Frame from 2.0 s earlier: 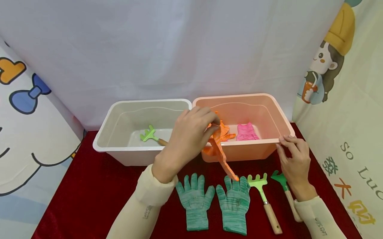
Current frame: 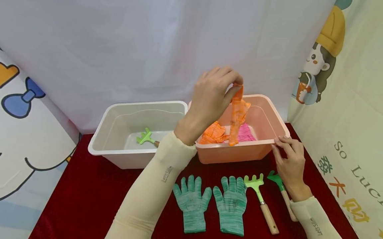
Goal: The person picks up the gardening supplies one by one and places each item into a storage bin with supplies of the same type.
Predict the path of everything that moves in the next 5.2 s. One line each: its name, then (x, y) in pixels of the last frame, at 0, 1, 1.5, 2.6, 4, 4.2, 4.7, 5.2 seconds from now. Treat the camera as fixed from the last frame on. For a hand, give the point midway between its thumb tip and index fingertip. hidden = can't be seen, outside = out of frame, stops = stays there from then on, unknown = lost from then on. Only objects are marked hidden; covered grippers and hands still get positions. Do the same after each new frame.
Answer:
orange glove: hidden (242, 116) (230, 138) stops

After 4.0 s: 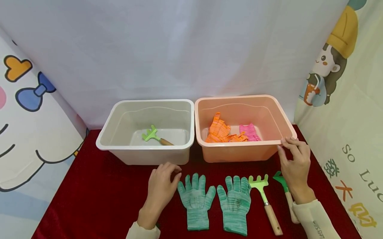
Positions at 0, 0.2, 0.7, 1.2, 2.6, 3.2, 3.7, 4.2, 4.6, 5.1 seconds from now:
left hand: (180, 169) (179, 172) (179, 177) (180, 180) (180, 182) (180, 183) (179, 182) (180, 181) (181, 178) (183, 176)

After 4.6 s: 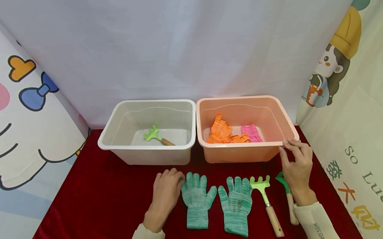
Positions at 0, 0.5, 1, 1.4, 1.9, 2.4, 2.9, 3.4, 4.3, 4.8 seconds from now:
green knit glove: (197, 200) (196, 198) (195, 194) (194, 192) (194, 188) (194, 185) (195, 182) (197, 180) (199, 175) (200, 174)
left hand: (182, 178) (184, 176) (184, 173) (185, 171) (185, 168) (186, 167) (188, 165) (190, 165) (191, 163) (192, 161)

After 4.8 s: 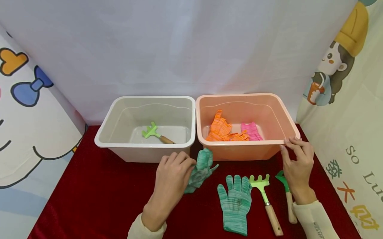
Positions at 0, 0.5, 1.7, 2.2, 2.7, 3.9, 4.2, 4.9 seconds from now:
green knit glove: (200, 173) (201, 173) (208, 170) (211, 168) (214, 166) (221, 158) (223, 155) (225, 151)
left hand: (192, 161) (193, 161) (200, 157) (204, 156) (208, 152) (213, 143) (214, 140) (216, 133)

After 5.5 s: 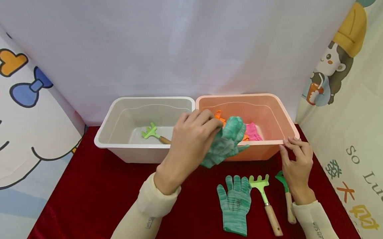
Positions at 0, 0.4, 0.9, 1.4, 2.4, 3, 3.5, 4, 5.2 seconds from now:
green knit glove: (225, 145) (225, 141) (224, 134) (226, 127) (228, 112) (228, 110) (228, 115) (225, 118) (225, 138)
left hand: (216, 125) (217, 121) (216, 114) (219, 103) (222, 90) (224, 90) (225, 97) (222, 105) (218, 111)

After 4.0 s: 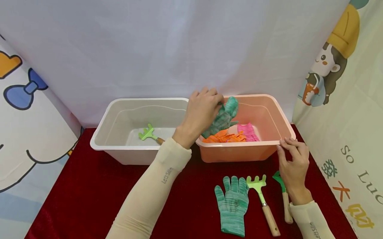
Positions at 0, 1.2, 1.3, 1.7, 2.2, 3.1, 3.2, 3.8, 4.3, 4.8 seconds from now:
green knit glove: (222, 119) (223, 138) stops
left hand: (220, 106) (215, 112) (215, 113) (212, 124) (205, 142) (200, 159) (200, 159) (201, 170) (203, 174) (208, 177)

